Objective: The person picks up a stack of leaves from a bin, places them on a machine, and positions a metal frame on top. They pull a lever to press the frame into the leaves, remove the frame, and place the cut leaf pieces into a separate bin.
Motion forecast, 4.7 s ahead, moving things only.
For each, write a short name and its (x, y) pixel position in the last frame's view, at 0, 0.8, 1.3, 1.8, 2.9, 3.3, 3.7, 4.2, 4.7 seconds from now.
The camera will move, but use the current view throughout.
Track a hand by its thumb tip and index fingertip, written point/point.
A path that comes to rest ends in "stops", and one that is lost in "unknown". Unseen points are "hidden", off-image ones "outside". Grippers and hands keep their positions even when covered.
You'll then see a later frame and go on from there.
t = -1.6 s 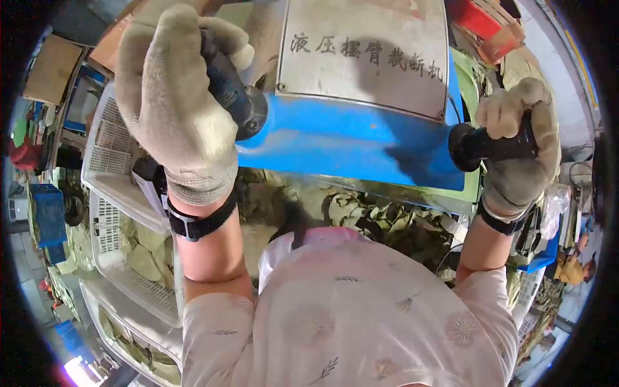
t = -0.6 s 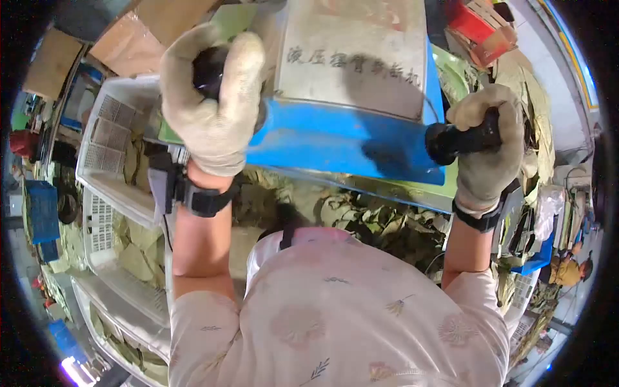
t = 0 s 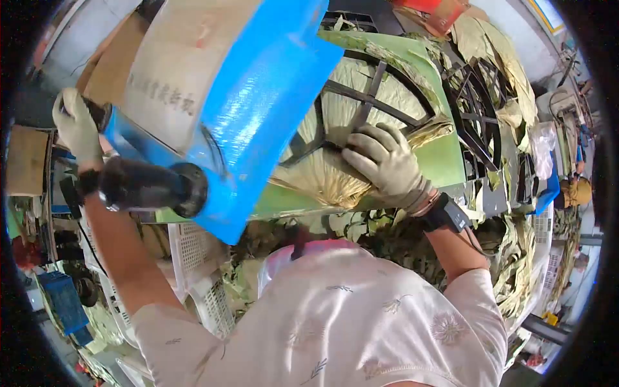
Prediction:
blue press swing arm: (218, 102) (207, 11) stops
fan-shaped metal cutting frame: (363, 102) (363, 102) (363, 102) (363, 102) (324, 118) (397, 124) (509, 141) (502, 190) (511, 153)
stack of fan-shaped leaf pieces: (353, 111) (353, 111) (353, 111) (353, 111) (353, 111) (353, 111) (353, 111) (353, 111) (337, 127)
bunch of leaf trimmings: (329, 179) (307, 161) (282, 175) (522, 161) hidden hidden hidden hidden hidden
left hand: (76, 89)/(67, 95) (195, 157)/(205, 153) (236, 141)/(220, 126) (371, 164)/(369, 140) (362, 195)/(344, 162) (388, 209)/(361, 177) (365, 192)/(347, 161) (351, 185)/(342, 160) (371, 204)/(346, 166)
right hand: (357, 180)/(351, 150) (366, 171)/(356, 147) (375, 210)/(373, 146) (568, 248)/(566, 238) (367, 141)/(347, 128) (391, 161)/(385, 153) (495, 195)/(497, 191) (501, 185)/(505, 180) (397, 94)/(399, 79)

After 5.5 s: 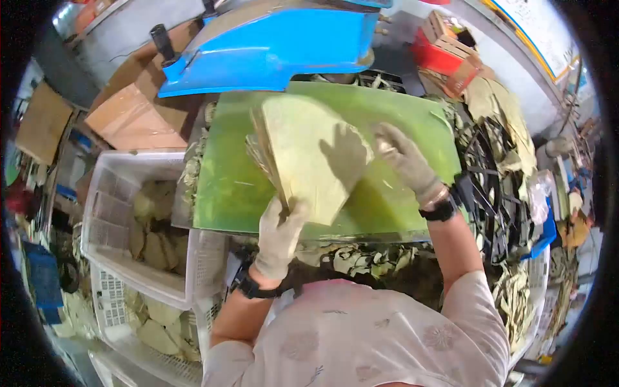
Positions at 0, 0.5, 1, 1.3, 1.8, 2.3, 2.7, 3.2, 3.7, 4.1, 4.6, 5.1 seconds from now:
stack of fan-shaped leaf pieces: (309, 160) (293, 170) (291, 218) (301, 169) (313, 171) (263, 216) (181, 304) (123, 364) outside outside outside outside
left hand: (304, 206)/(301, 197) (236, 238)/(244, 227) (271, 260)/(274, 245) (285, 234)/(275, 201) (299, 229)/(273, 198) (280, 289)/(252, 268) (192, 348)/(183, 339) outside outside outside (145, 382)/(141, 380) (160, 350)/(159, 347)
right hand: (381, 145)/(377, 126) (304, 127)/(319, 119) (357, 243)/(351, 247) (366, 210)/(342, 192) (371, 200)/(363, 182) (328, 228)/(309, 203) (270, 218)/(263, 202) (230, 176)/(240, 156) (273, 153)/(271, 134) (254, 166)/(258, 148) (156, 293)/(143, 281) (179, 295)/(171, 277)

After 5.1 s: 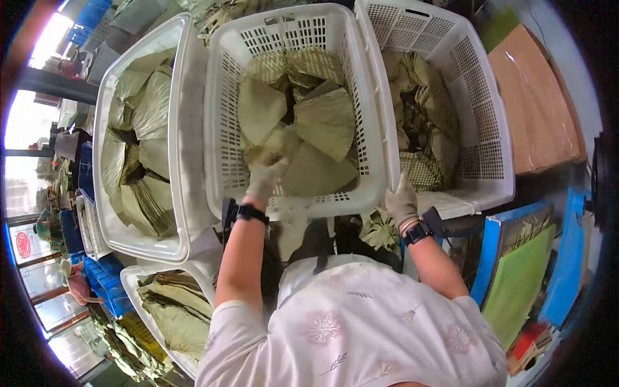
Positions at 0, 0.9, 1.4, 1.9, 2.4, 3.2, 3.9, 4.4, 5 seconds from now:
stack of fan-shaped leaf pieces: (326, 123) (326, 118) (304, 111) (192, 246) (119, 216) (160, 193) (157, 187) stops
left hand: (286, 158)/(285, 152) (309, 113)/(298, 110) (264, 132)/(269, 123) (177, 259)/(160, 245) (100, 222)/(96, 209) (157, 181)/(136, 160) (225, 332)/(218, 330) (181, 334)/(168, 334) (177, 330)/(160, 328)
right hand: (388, 187)/(403, 170) (391, 188)/(401, 177) (387, 188)/(401, 175) (388, 176)/(401, 158) (394, 177)/(406, 163) (391, 182)/(405, 172) (391, 166)/(402, 153) (374, 186)/(386, 165) (324, 239)/(326, 214)

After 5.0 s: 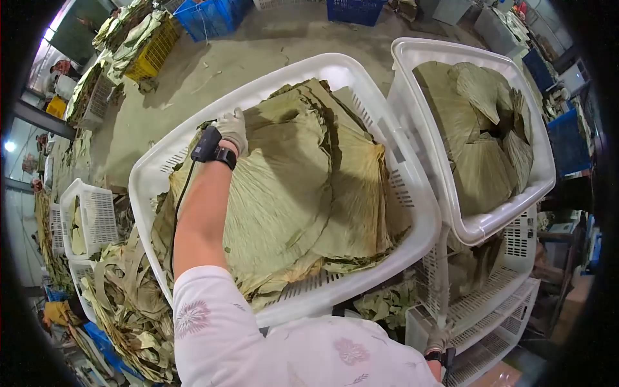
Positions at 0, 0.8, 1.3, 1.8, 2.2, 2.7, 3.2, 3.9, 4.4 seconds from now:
stack of large whole leaves: (271, 189) (269, 191) (275, 221) (341, 87) (545, 291) (500, 346) hidden (520, 375) outside
left hand: (242, 149)/(234, 112) (243, 156)/(235, 123) (247, 213)/(250, 206) (176, 170)/(160, 116) (462, 264)/(464, 229) (488, 339)/(492, 328) outside/(516, 379) (513, 370)/(524, 356) (520, 364)/(518, 364)
right hand: (435, 328)/(450, 322) (414, 329)/(423, 322) (405, 319)/(414, 310) (395, 322)/(402, 316) (417, 321)/(420, 301) (450, 379)/(463, 362) outside outside outside

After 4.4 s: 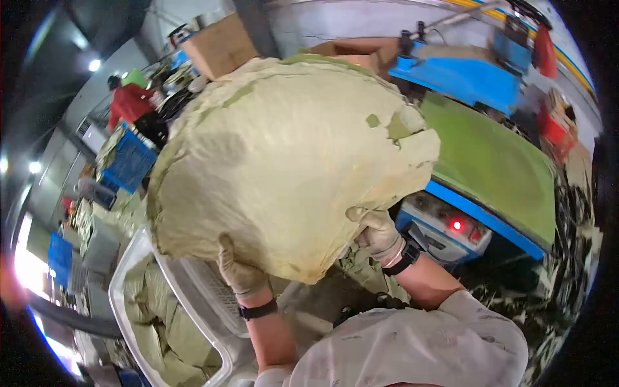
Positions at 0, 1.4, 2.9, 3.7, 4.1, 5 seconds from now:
stack of large whole leaves: (290, 169) (450, 166) (451, 175) (449, 174) (442, 118) (454, 102)
left hand: (225, 238)/(233, 226) (446, 202)/(447, 196) (460, 189)/(471, 197) (455, 213)/(460, 205) (452, 184)/(452, 171) (406, 146)/(400, 128)
right hand: (355, 213)/(345, 196) (510, 192)/(502, 187) (470, 218)/(468, 204) (509, 203)/(496, 194) (514, 190)/(504, 175) (514, 176)/(520, 159)

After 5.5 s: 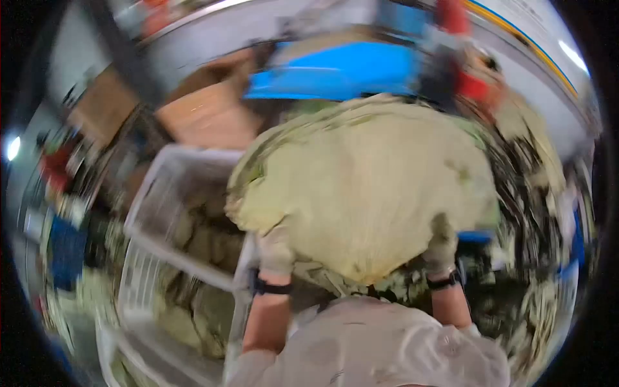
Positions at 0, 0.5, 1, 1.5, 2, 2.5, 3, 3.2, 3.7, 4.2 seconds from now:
fan-shaped metal cutting frame: (537, 213) (537, 213) (537, 213) (537, 213) (543, 204) (534, 179) (444, 127) (419, 126) (407, 133) (437, 136)
stack of large whole leaves: (363, 189) (399, 169) (396, 155) (403, 160) (403, 160) (403, 160) (402, 160) (396, 157) (396, 153) (425, 153)
left hand: (289, 225)/(294, 215) (338, 166)/(344, 160) (373, 161)/(357, 141) (420, 210)/(415, 189) (416, 205)/(413, 189) (426, 204)/(418, 185) (422, 216)/(414, 188) (419, 215)/(413, 188) (420, 212)/(413, 186) (274, 62)/(254, 55)
right hand: (443, 223)/(435, 212) (470, 187)/(464, 187) (461, 176)/(463, 176) (507, 191)/(509, 190) (523, 206)/(526, 212) (534, 224)/(537, 222) (457, 188)/(461, 180) (439, 180)/(441, 170) (427, 182)/(430, 173) (426, 186)/(426, 178)

